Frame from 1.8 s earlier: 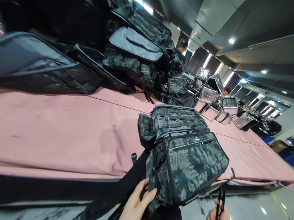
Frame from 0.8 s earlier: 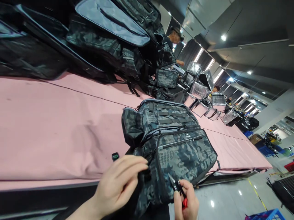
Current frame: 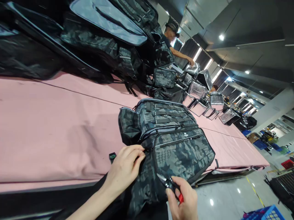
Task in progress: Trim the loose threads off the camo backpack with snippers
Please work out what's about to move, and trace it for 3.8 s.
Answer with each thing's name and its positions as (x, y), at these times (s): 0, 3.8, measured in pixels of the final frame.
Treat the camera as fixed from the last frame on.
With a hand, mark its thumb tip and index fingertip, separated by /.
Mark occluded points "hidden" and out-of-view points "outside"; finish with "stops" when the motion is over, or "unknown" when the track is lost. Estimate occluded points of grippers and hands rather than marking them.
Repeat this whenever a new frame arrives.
camo backpack: (166, 147) (162, 156)
black thread snippers with red ribbon: (170, 185) (203, 188)
left hand: (143, 156)/(143, 159) (135, 152)/(133, 146)
right hand: (170, 192)/(171, 181) (200, 188)/(197, 181)

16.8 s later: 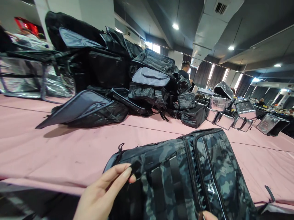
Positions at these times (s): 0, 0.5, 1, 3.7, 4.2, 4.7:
camo backpack: (179, 180) (180, 178) (181, 177) (184, 137) (193, 141) (211, 150)
black thread snippers with red ribbon: hidden hidden (172, 176) (279, 172) (269, 185) (216, 161)

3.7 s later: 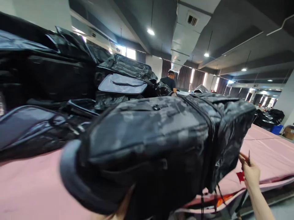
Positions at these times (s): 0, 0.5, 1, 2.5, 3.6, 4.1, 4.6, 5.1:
camo backpack: (165, 147) (173, 150) (188, 156) hidden (190, 162) stops
black thread snippers with red ribbon: (249, 161) (238, 175) (193, 165) (191, 182) (180, 190) (187, 183) (205, 162) (202, 164)
right hand: (241, 158)/(241, 156) (229, 168)/(221, 169) (192, 165)/(190, 163) (189, 182)/(186, 179) (175, 193)/(177, 189) (183, 184)/(181, 180) (202, 160)/(203, 159) (199, 164)/(200, 159)

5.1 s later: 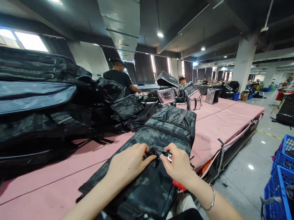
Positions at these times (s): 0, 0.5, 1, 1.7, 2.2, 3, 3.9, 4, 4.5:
black thread snippers with red ribbon: (166, 155) (163, 156) (162, 158) (165, 159) (165, 159) (165, 161) (169, 157) (169, 159) (164, 163)
left hand: (153, 154)/(147, 155) (151, 156)/(145, 157) (152, 158)/(146, 159) (152, 164)/(146, 161) (153, 164)/(146, 165) (153, 166)/(147, 167) (153, 167)/(147, 171) stops
right hand: (163, 156)/(164, 151) (161, 159)/(162, 154) (161, 160)/(161, 156) (159, 163)/(161, 158) (165, 164)/(164, 159) (162, 166)/(164, 162) (162, 161)/(165, 156) (165, 162)/(167, 158) (164, 167)/(164, 163)

